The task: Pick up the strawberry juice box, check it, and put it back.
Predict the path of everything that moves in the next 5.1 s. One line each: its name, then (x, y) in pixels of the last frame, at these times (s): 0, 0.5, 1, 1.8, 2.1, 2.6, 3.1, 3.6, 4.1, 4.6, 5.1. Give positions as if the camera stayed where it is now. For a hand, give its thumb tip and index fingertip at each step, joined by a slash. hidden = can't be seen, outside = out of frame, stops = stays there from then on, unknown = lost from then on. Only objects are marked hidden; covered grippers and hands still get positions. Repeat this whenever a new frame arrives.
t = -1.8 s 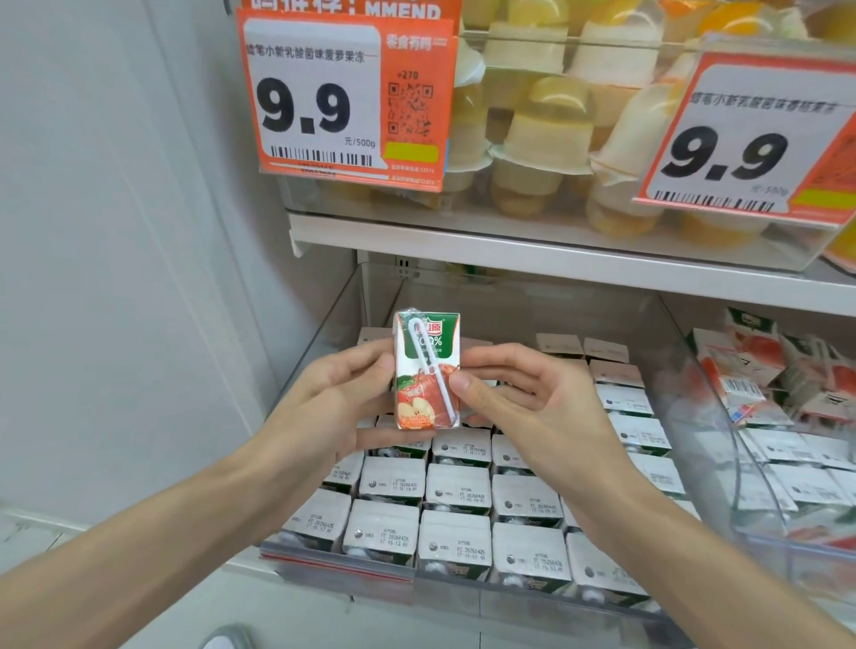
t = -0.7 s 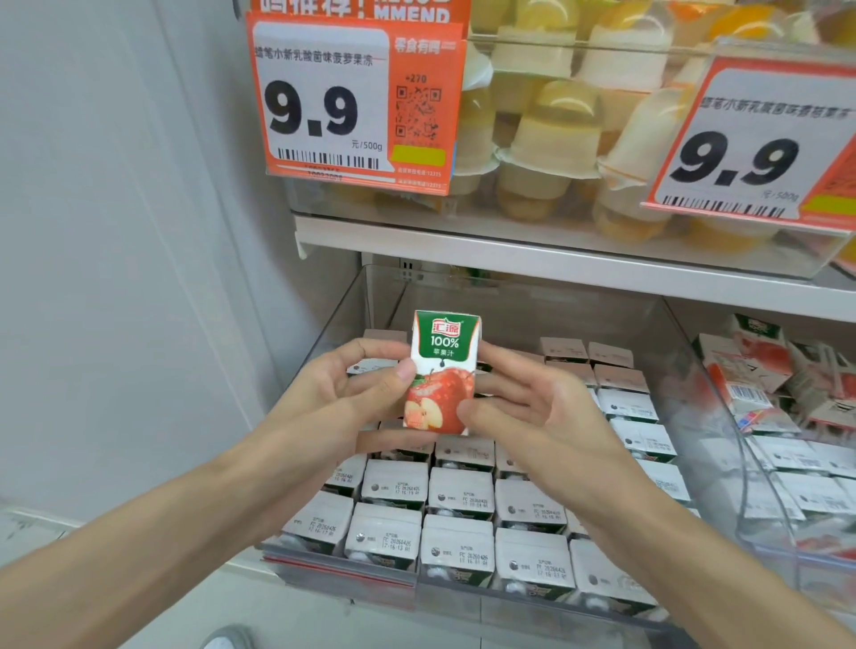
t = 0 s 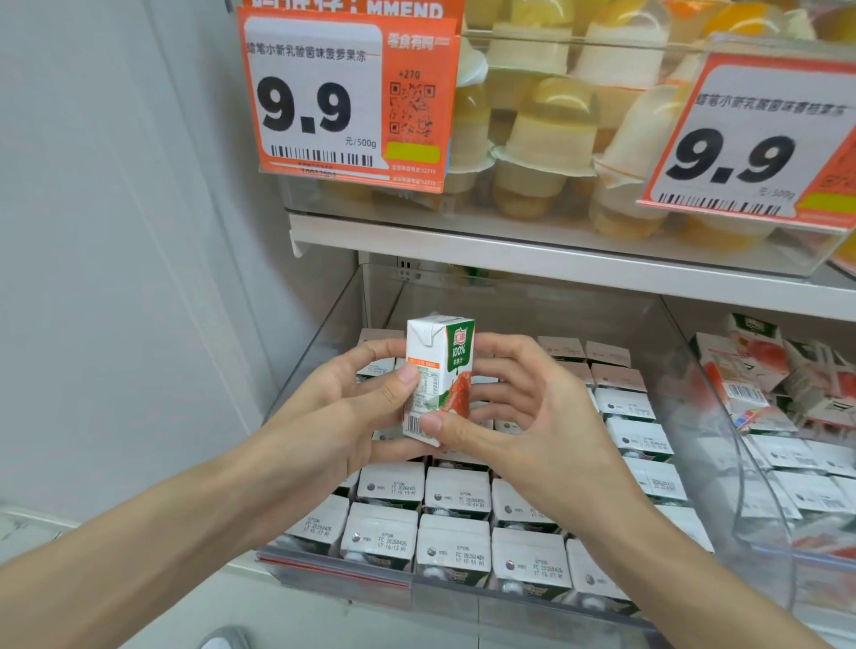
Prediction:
small juice box with red fruit print and straw: (439, 379) (427, 384) (431, 375) (435, 389) (440, 384) (465, 385) (454, 387) (435, 366) (453, 377) (437, 380) (440, 383)
left hand: (417, 375)/(428, 353) (426, 371)/(425, 364) (416, 384)/(417, 356) (434, 396)/(436, 354) (418, 381)/(424, 337) (416, 369)/(442, 346) (421, 369)/(447, 344) (421, 383)/(433, 347) (433, 381)/(467, 377) (420, 381)/(422, 356) (430, 419)/(426, 369)
right hand: (424, 429)/(458, 339) (417, 429)/(425, 355) (452, 384)/(454, 332) (431, 397)/(432, 357) (440, 400)/(437, 341) (477, 342)/(452, 352) (469, 355)/(455, 354) (435, 387)/(441, 362) (450, 395)/(431, 364) (455, 378)/(448, 348) (448, 418)/(454, 367)

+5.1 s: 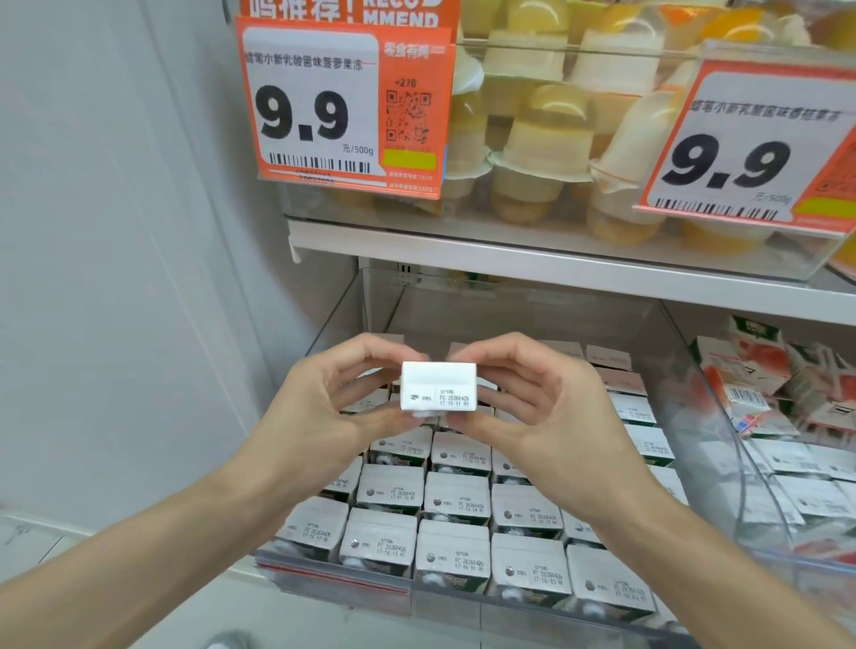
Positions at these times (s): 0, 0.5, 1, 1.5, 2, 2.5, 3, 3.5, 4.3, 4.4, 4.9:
small juice box with red fruit print and straw: (439, 388) (443, 382) (465, 385) (457, 384) (437, 391) (449, 335) (425, 340) (422, 353) hidden hidden hidden
small juice box with red fruit print and straw: (387, 339) (387, 339) (387, 339) (387, 339) (387, 339) (387, 339) (387, 339) (387, 339) (407, 334) (422, 366) (443, 370)
left hand: (428, 424)/(425, 374) (413, 368)/(433, 354) (444, 386)/(470, 388) (445, 413)/(443, 362) (463, 460)/(437, 362) (404, 432)/(413, 361) (406, 432)/(419, 385) (404, 430)/(417, 381) (412, 395)/(357, 286) (420, 399)/(402, 312) (422, 375)/(439, 361)
right hand: (447, 423)/(452, 372) (465, 373)/(457, 355) (471, 349)/(447, 362) (465, 366)/(450, 351) (431, 417)/(443, 327) (464, 324)/(473, 299) (430, 346)/(431, 320) (424, 344)/(420, 339) (432, 314)/(426, 294) (459, 333)/(441, 313) (473, 374)/(472, 344)

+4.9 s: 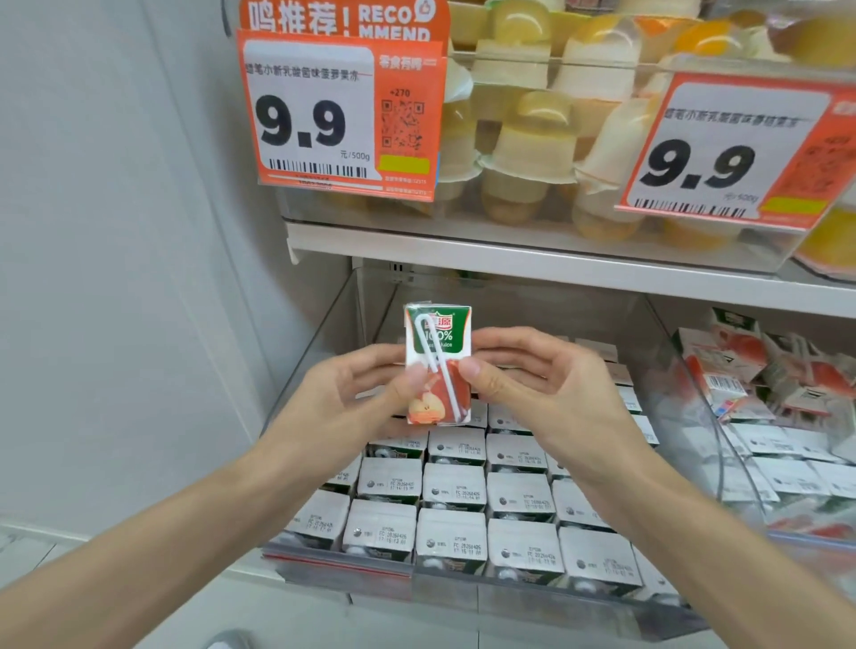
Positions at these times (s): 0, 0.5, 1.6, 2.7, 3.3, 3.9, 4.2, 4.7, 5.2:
small juice box with red fruit print and straw: (439, 364) (426, 379) (425, 371) (426, 398) (441, 376) (452, 385) (426, 398) (439, 385) (440, 374)
left hand: (419, 370)/(434, 357) (413, 369)/(446, 353) (400, 375)/(411, 357) (421, 388)/(413, 378) (425, 415)/(427, 360) (409, 365)/(447, 345) (403, 366)/(440, 356) (418, 357)/(415, 310) (439, 387)/(437, 365)
right hand: (467, 367)/(465, 339) (439, 391)/(434, 356) (446, 396)/(452, 367) (421, 412)/(412, 370) (447, 408)/(448, 359) (468, 343)/(442, 343) (456, 363)/(431, 374) (436, 362)/(440, 376) (456, 349)/(415, 379)

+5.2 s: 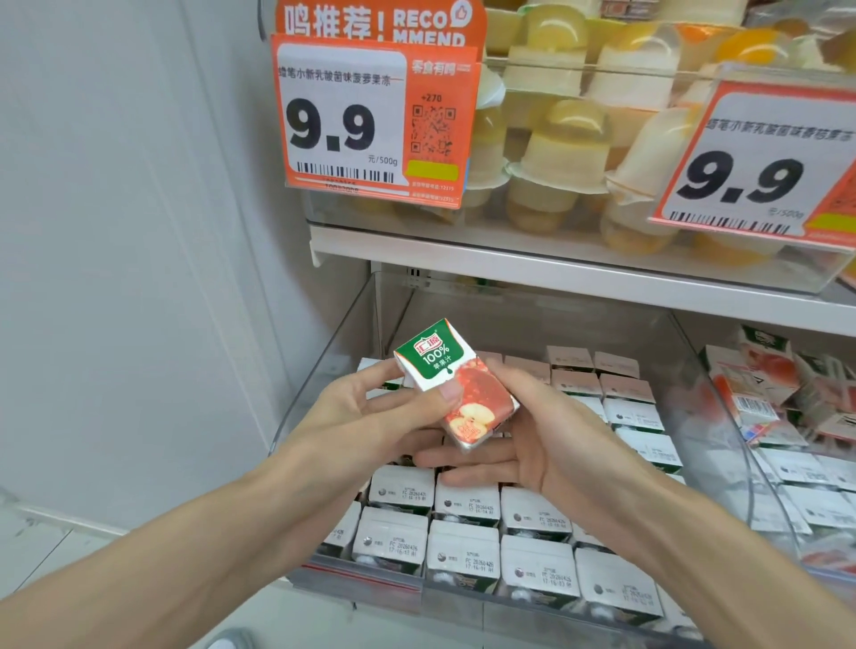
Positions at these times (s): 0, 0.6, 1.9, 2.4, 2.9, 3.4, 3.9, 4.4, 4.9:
small juice box with red fruit print and straw: (456, 383) (447, 377) (406, 312) (387, 351) stops
small juice box with red fruit print and straw: (570, 357) (570, 357) (570, 357) (570, 357) (570, 357) (570, 357) (570, 357) (567, 359) (586, 367)
left hand: (456, 397)/(454, 374) (431, 397)/(433, 328) (415, 450)/(423, 385) (408, 446)/(422, 396) (408, 434)/(425, 391) (476, 425)/(489, 388) (480, 398)/(495, 363) (563, 366)/(570, 335) (570, 367)/(582, 340)
right hand: (474, 359)/(430, 387) (457, 401)/(450, 354) (417, 312)/(416, 274) (402, 346)/(392, 348) (544, 341)/(536, 315) (576, 361)/(571, 343) (585, 351)/(578, 328) (626, 385)/(603, 370) (586, 384)/(591, 332)

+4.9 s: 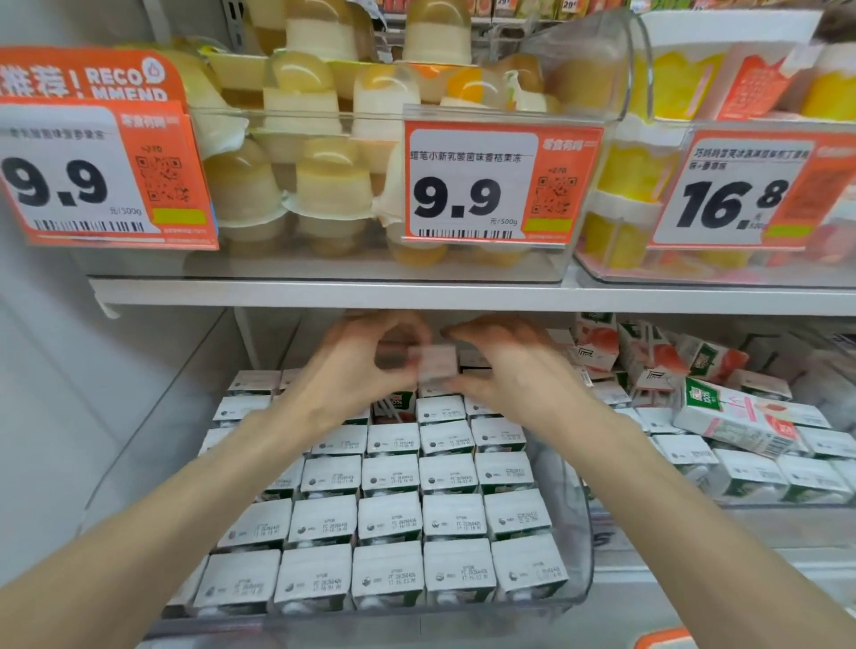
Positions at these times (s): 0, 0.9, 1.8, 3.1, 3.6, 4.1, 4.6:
small juice box with red fruit print and straw: (437, 368) (301, 440) (306, 428) (292, 419) (313, 417) (322, 418) (310, 419)
left hand: (424, 371)/(428, 344) (278, 423)/(315, 395) (281, 420)/(320, 388) (288, 429)/(310, 394) (284, 412)/(320, 392) (286, 411)/(338, 421) (300, 439)/(299, 370)
right hand: (441, 384)/(443, 333) (317, 396)/(314, 409) (331, 406)/(333, 403) (293, 440)/(301, 390) (325, 420)/(327, 383) (337, 394)/(326, 392) (322, 406)/(320, 374)

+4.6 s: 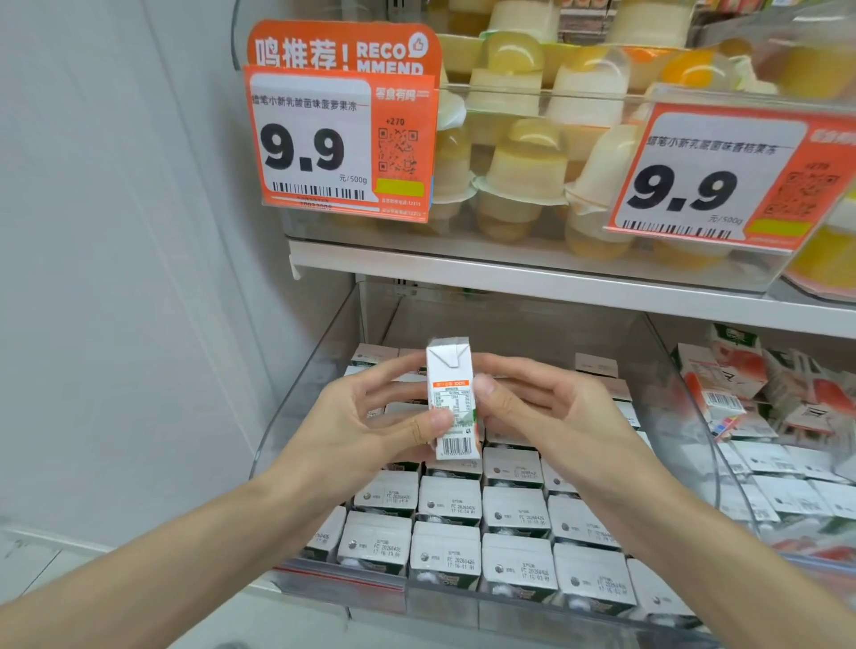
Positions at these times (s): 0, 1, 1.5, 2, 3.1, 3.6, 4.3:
small juice box with red fruit print and straw: (453, 399) (457, 397) (458, 388) (462, 380) (501, 402) (475, 384) (531, 329)
left hand: (448, 417)/(442, 350) (435, 380)/(467, 395) (424, 391)/(442, 372) (438, 421)/(450, 366) (453, 403)/(466, 383) (477, 428)/(460, 356) (537, 320)/(517, 307)
right hand: (476, 388)/(464, 357) (470, 379)/(470, 355) (465, 398)/(474, 361) (469, 407)/(464, 365) (507, 374)/(464, 387) (465, 389)/(478, 347) (613, 393)/(602, 347)

